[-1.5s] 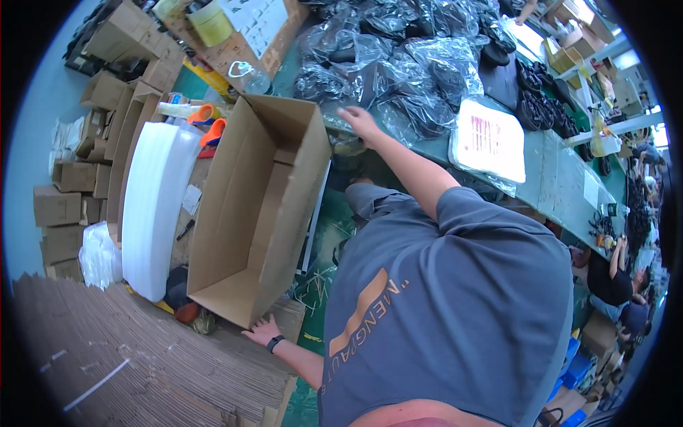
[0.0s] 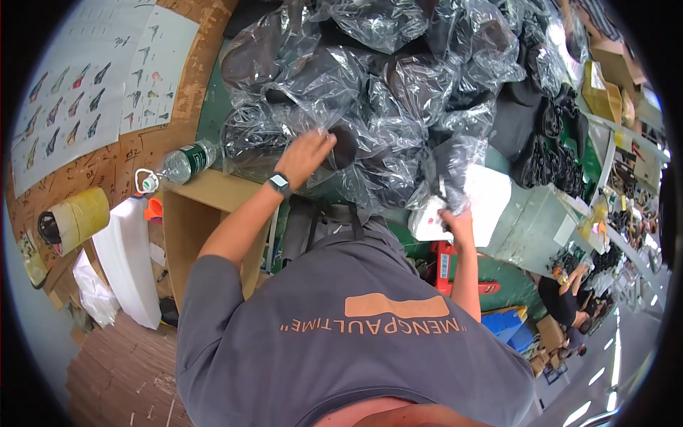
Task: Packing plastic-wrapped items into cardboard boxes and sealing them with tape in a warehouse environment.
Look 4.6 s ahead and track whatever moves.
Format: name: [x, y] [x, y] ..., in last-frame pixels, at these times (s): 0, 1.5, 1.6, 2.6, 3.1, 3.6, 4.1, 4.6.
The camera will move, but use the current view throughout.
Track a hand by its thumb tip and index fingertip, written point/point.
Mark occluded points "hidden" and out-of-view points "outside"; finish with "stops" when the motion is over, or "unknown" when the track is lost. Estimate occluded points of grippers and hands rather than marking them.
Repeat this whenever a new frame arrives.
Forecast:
plastic-wrapped bike saddle: [347, 147] [249, 270] [226, 264] [234, 277] stops
plastic-wrapped bike saddle: [457, 173] [240, 272] [235, 255] stops
plastic-wrapped bike saddle: hidden hidden hidden [229, 123] [255, 225] [249, 243] [234, 229] [234, 229]
plastic-wrapped bike saddle: hidden hidden hidden [309, 91] [239, 252] [239, 219] [236, 207] [236, 207]
plastic-wrapped bike saddle: hidden hidden hidden hidden [226, 169] [226, 169] [267, 131] [283, 142]
plastic-wrapped bike saddle: hidden hidden hidden hidden hidden hidden [257, 55] [247, 66]
left hand: [311, 148]/[325, 131] [244, 276]/[245, 272] [211, 261]/[204, 258] [234, 135]/[228, 125] [273, 254]/[269, 246] [252, 248]/[248, 243] [241, 196]/[228, 187] [298, 169]/[279, 166]
right hand: [441, 209]/[449, 199] [221, 274]/[214, 271] [198, 241]/[182, 236] [311, 119]/[341, 87] [231, 258]/[218, 241] [234, 228]/[232, 224] [287, 155]/[293, 122] [266, 54]/[239, 39]

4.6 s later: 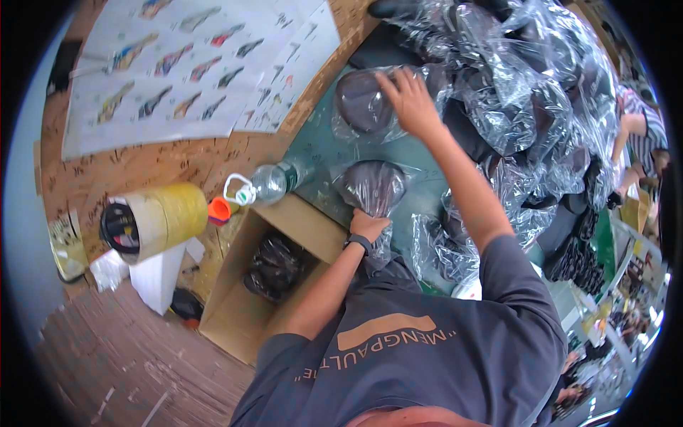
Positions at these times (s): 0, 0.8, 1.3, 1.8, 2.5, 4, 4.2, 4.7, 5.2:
plastic-wrapped bike saddle: [374, 187] [334, 217] [324, 216] [312, 215] hidden hidden hidden hidden hidden
plastic-wrapped bike saddle: [371, 102] [414, 201] [423, 193] [406, 192] [318, 206] [272, 288] [287, 276] [288, 280] [250, 285]
plastic-wrapped bike saddle: hidden hidden hidden hidden [460, 279] [453, 276] [377, 387] [296, 254] [270, 272]
white foam sheet: [157, 278] [157, 278] [157, 278] [152, 243] [284, 243] stops
plastic-wrapped bike saddle: hidden hidden hidden hidden [474, 221] [474, 221] [474, 221] [474, 221] [455, 224]
left hand: [385, 220]/[364, 209] [333, 216]/[336, 217] [247, 236]/[246, 232] [157, 222]/[158, 216] [322, 301]/[328, 272] [255, 323]/[247, 315] [262, 301]/[256, 294] [259, 286]/[260, 279] [259, 294]/[241, 279]
right hand: [405, 106]/[389, 79] [410, 246]/[434, 217] [416, 240]/[432, 214] [395, 234]/[403, 216] [402, 296]/[402, 266] [445, 336]/[447, 313] [345, 367]/[347, 338] [293, 282]/[300, 275] [422, 238]/[440, 216]

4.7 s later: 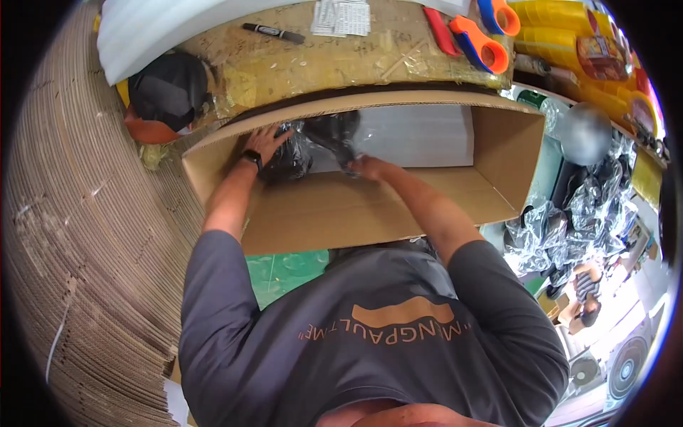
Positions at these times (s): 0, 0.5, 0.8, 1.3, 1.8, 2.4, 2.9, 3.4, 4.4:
plastic-wrapped bike saddle: [286, 155] [291, 135] [289, 146] stops
plastic-wrapped bike saddle: [530, 233] [525, 221] [528, 209] [553, 201] [475, 194] [342, 153] [360, 135] hidden hidden
plastic-wrapped bike saddle: [550, 218] [550, 218] [550, 218] [547, 216] [532, 178] [451, 177] [435, 128] stops
plastic-wrapped bike saddle: hidden [544, 116] [544, 116] [544, 116] [544, 116] [544, 116] [544, 116] [538, 127] [486, 186]
plastic-wrapped bike saddle: hidden [532, 250] [532, 250] [532, 250] [532, 250] [532, 250] [532, 250] [532, 250] [505, 194]
left hand: [278, 143]/[285, 135] [397, 168]/[402, 132] [526, 224]/[517, 216] [540, 225]/[526, 219] [454, 224]/[460, 203] [342, 127]/[349, 116] [357, 175]/[349, 148] [522, 163]/[542, 140] [459, 214]/[463, 190]
right hand: [353, 167]/[359, 164] [515, 216]/[539, 213] [530, 202]/[541, 201] [552, 226]/[560, 218] [518, 188]/[529, 185] [495, 195]/[483, 181] [498, 132]/[506, 123] [533, 136]/[539, 136] [488, 228]/[502, 221]

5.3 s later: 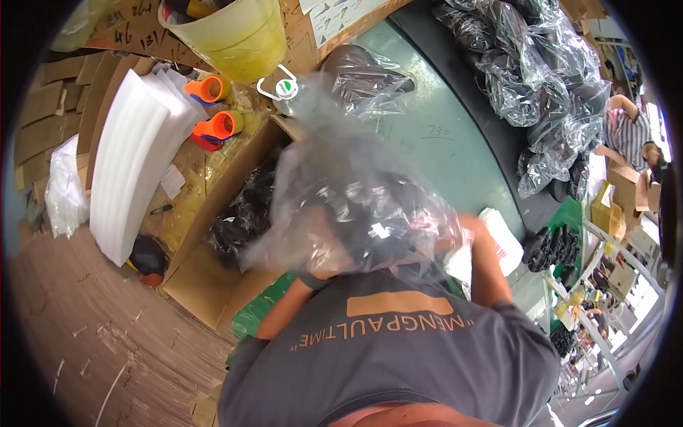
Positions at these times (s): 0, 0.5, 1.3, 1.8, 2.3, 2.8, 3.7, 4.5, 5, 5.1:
plastic-wrapped bike saddle: [296, 181] [299, 165] [299, 165] hidden hidden hidden hidden hidden hidden hidden
plastic-wrapped bike saddle: [368, 208] [204, 299] [250, 216] [233, 218] hidden hidden [226, 244] stops
plastic-wrapped bike saddle: [365, 78] [367, 81] [264, 220] [253, 230] stops
plastic-wrapped bike saddle: hidden hidden hidden [527, 102] [501, 99] [411, 166] [401, 141] [414, 163] [521, 259] [526, 254]
plastic-wrapped bike saddle: hidden hidden hidden hidden hidden [487, 152] [453, 201] [469, 212] [517, 288] [523, 280]
left hand: [354, 233]/[341, 213] [227, 310]/[222, 300] [250, 244]/[241, 246] [238, 237]/[217, 233] [432, 131]/[432, 110] [382, 191]/[381, 160] [385, 179]/[380, 164] [404, 195]/[405, 180] [507, 269]/[507, 251] [513, 268]/[515, 246]
right hand: [411, 241]/[399, 208] [372, 95]/[376, 96] [254, 231]/[253, 228] [490, 99]/[498, 106] [492, 104]/[499, 111] [549, 188]/[553, 192] [436, 208]/[445, 185] [458, 237]/[477, 234] [504, 295]/[513, 299] [508, 286]/[517, 290]

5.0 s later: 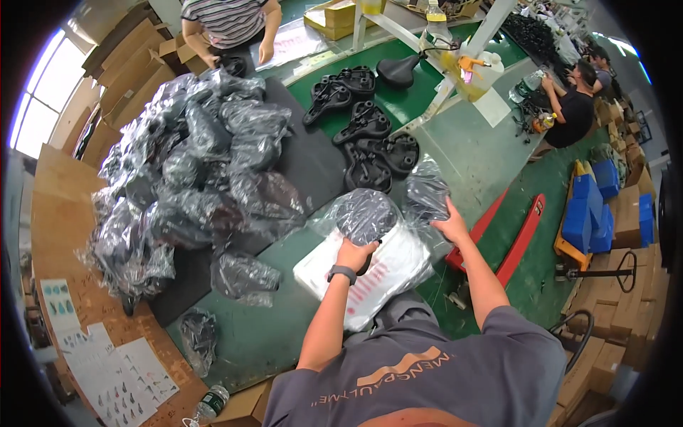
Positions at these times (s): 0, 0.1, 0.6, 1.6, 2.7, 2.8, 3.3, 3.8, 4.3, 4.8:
plastic-wrapped bike saddle: [365, 217] [366, 199] [353, 125] [276, 319] [232, 341] [233, 340] [273, 419] [295, 409] [289, 419] outside
plastic-wrapped bike saddle: [198, 336] [198, 336] [198, 336] [198, 336] [198, 336] [198, 336] [198, 336] [198, 336] [204, 325] [176, 355]
plastic-wrapped bike saddle: [427, 194] [421, 177] [391, 101] [345, 279] [278, 300] [273, 295] [245, 413] [271, 402] [275, 410] [275, 410]
left hand: [373, 246]/[355, 236] [381, 224]/[356, 216] [367, 144]/[339, 136] [299, 343]/[293, 339] [250, 341]/[251, 348] [251, 345]/[253, 346] [285, 423]/[289, 420] [297, 403]/[305, 413] [296, 423]/outside outside
right hand: [430, 224]/[447, 196] [424, 207]/[439, 181] [390, 126]/[407, 109] [364, 298]/[355, 268] [304, 316]/[282, 285] [302, 315]/[280, 283] [236, 410]/[223, 412] [276, 410]/[277, 410] [200, 334]/[216, 325] [209, 365]/[190, 350]

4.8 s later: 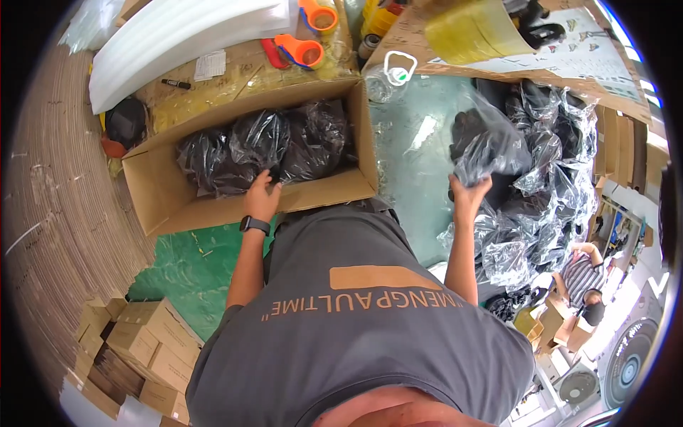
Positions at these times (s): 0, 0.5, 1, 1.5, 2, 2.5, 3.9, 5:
plastic-wrapped bike saddle: [488, 147] [334, 117] [329, 121] [326, 122] hidden hidden hidden hidden
plastic-wrapped bike saddle: [477, 227] [477, 227] [477, 227] [477, 227] [470, 227] [428, 182] [168, 178] hidden
white foam sheet: [181, 37] [181, 37] [181, 37] [179, 16] [247, 131] [253, 140] stops
plastic-wrapped bike saddle: [486, 258] [486, 258] [486, 258] [486, 258] [486, 258] [471, 250] [209, 165] hidden
left hand: [277, 185]/[265, 171] [243, 196]/[234, 180] [201, 76]/[196, 63] [194, 8]/[197, 5] [310, 161]/[312, 150] [408, 202]/[421, 163] [169, 160]/[165, 152] [461, 211]/[462, 168]
right hand: [454, 176]/[480, 170] [331, 148]/[370, 125] [336, 142]/[350, 124] [373, 232]/[394, 225] [450, 239]/[464, 248] [493, 262]/[500, 254] [216, 202]/[219, 177] [445, 205]/[463, 209]

